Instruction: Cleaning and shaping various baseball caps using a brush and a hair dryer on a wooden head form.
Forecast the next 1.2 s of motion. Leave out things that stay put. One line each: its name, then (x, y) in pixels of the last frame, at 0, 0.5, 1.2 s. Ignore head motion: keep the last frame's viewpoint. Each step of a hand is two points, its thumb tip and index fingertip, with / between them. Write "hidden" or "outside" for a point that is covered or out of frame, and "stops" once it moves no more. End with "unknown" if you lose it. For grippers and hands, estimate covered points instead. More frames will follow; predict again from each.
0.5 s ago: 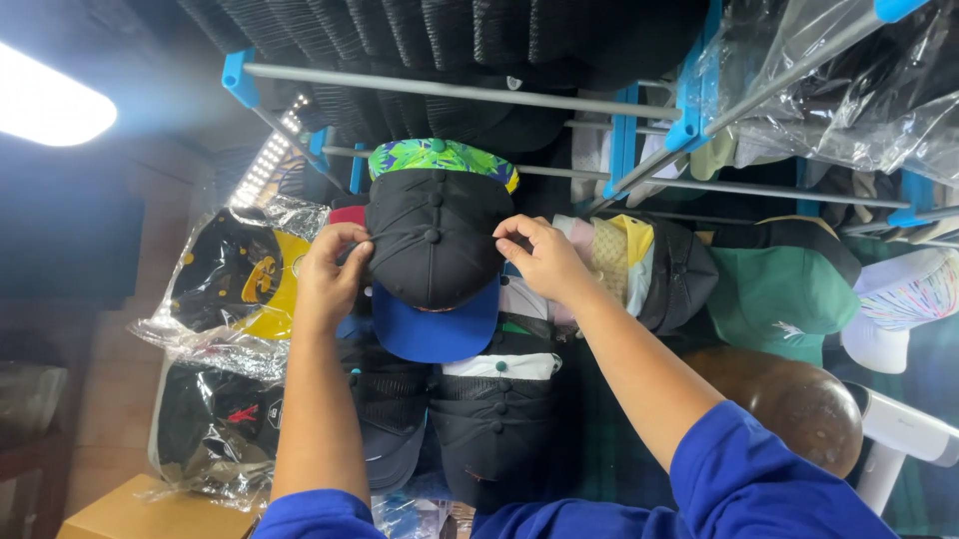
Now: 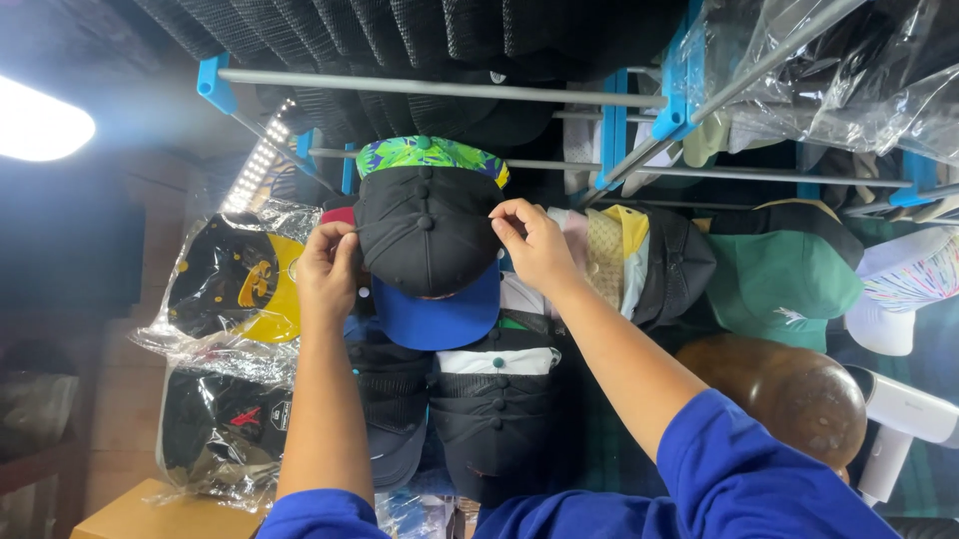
left hand: (352, 239)/(354, 233) (353, 223)/(357, 227) (487, 329)/(493, 326)
right hand: (495, 222)/(494, 217) (489, 217)/(490, 217) (617, 310)/(606, 298)

